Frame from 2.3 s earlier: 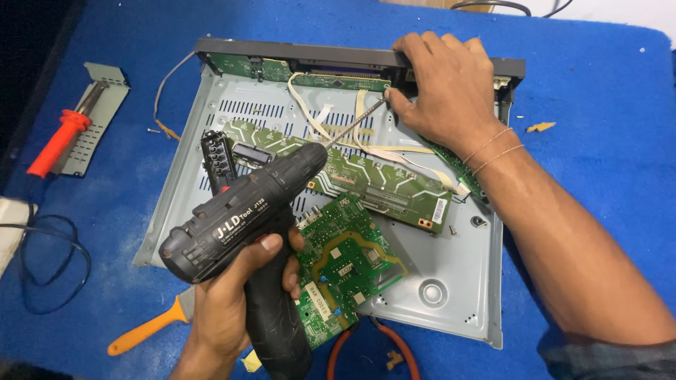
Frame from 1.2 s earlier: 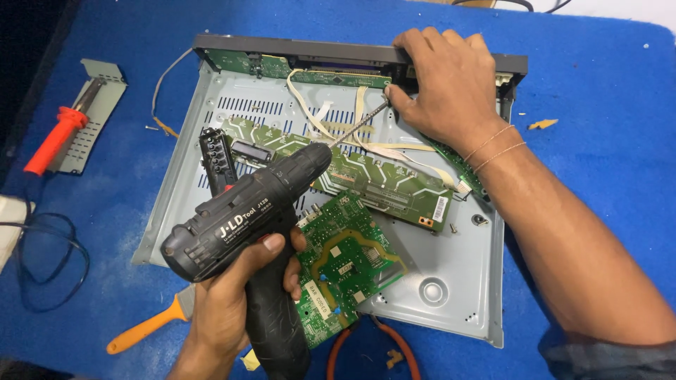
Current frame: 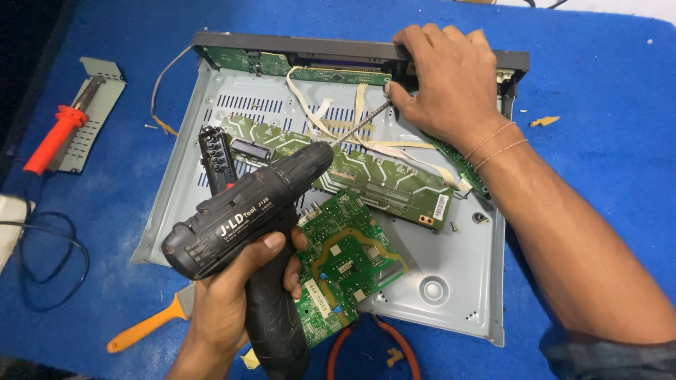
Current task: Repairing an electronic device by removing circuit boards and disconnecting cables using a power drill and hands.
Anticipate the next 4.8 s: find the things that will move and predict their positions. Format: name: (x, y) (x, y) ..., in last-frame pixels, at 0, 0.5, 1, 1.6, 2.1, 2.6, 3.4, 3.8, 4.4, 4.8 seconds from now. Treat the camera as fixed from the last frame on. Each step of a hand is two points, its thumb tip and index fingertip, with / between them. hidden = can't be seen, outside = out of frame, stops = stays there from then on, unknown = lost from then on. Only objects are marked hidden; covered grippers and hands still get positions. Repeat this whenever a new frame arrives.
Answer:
black cordless power drill: (257, 210) (254, 209) (254, 209) (256, 210) (249, 207) (238, 205) (229, 204) (227, 206) (232, 208) (233, 208)
left hand: (278, 241)/(290, 222) (276, 240)/(288, 222) (277, 240)/(290, 225) (277, 240)/(290, 227) (271, 239)/(284, 225) (259, 238)/(275, 214) (251, 236)/(270, 220) (249, 239)/(267, 215) (254, 240)/(272, 220) (254, 241)/(274, 222)
right hand: (389, 86)/(402, 48) (390, 85)/(401, 48) (388, 85)/(401, 47) (389, 85)/(402, 48) (386, 86)/(401, 47) (387, 85)/(402, 48) (380, 85)/(380, 43) (372, 86)/(376, 57) (378, 80)/(383, 68) (380, 79)/(388, 67)

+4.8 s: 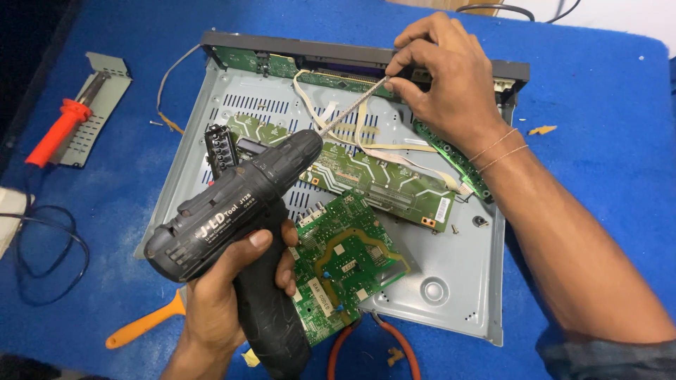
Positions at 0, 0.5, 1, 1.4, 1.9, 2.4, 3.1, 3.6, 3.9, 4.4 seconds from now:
black cordless power drill: (242, 205) (243, 205) (244, 204) (246, 203) (246, 204) (247, 202) (244, 208) (242, 207) (238, 207) (225, 198)
left hand: (263, 238)/(281, 220) (265, 238)/(278, 214) (265, 238)/(281, 218) (266, 236)/(282, 217) (268, 236)/(283, 217) (268, 235)/(287, 219) (267, 240)/(280, 217) (263, 239)/(277, 215) (259, 240)/(280, 223) (239, 232)/(266, 211)
right hand: (386, 84)/(395, 73) (387, 86)/(392, 76) (389, 83)/(395, 75) (390, 85)/(394, 75) (392, 86)/(394, 73) (396, 86)/(398, 71) (388, 83)/(394, 75) (398, 73)/(397, 71) (396, 63)/(395, 70) (391, 66)/(391, 67)

